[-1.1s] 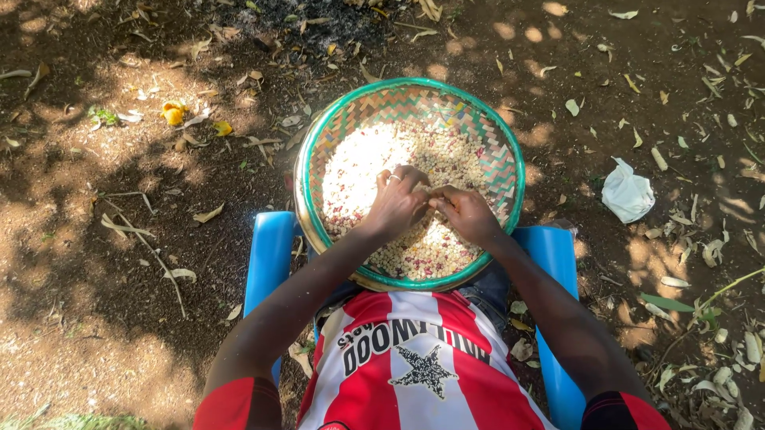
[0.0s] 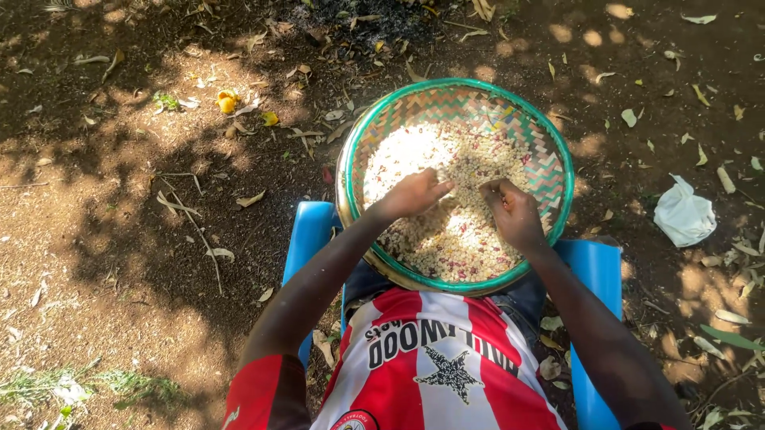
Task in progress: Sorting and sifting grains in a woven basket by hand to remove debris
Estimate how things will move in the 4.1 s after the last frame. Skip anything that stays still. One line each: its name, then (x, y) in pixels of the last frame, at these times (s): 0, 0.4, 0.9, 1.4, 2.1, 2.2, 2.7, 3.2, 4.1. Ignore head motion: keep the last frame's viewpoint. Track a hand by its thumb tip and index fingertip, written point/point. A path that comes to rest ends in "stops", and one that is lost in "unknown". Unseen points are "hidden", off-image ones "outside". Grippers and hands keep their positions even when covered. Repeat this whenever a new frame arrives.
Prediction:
handful of red beans: hidden hidden (512, 205) (495, 211) (489, 212) (491, 216) (497, 209) hidden hidden
left hand: (453, 185)/(437, 181) (426, 182)/(425, 173) (435, 198)/(430, 199) (453, 203)/(456, 197) (477, 201)/(481, 191) (486, 199)/(487, 191) (456, 216)/(457, 212) (450, 187)/(454, 183) (441, 204)/(447, 200)
right hand: (485, 192)/(483, 195) (504, 176)/(496, 184) (507, 176)/(495, 185) (494, 179)/(476, 197) (487, 181)/(475, 201) (486, 184)/(476, 203) (499, 175)/(489, 195) (473, 197)/(472, 200) (477, 196)/(478, 197)

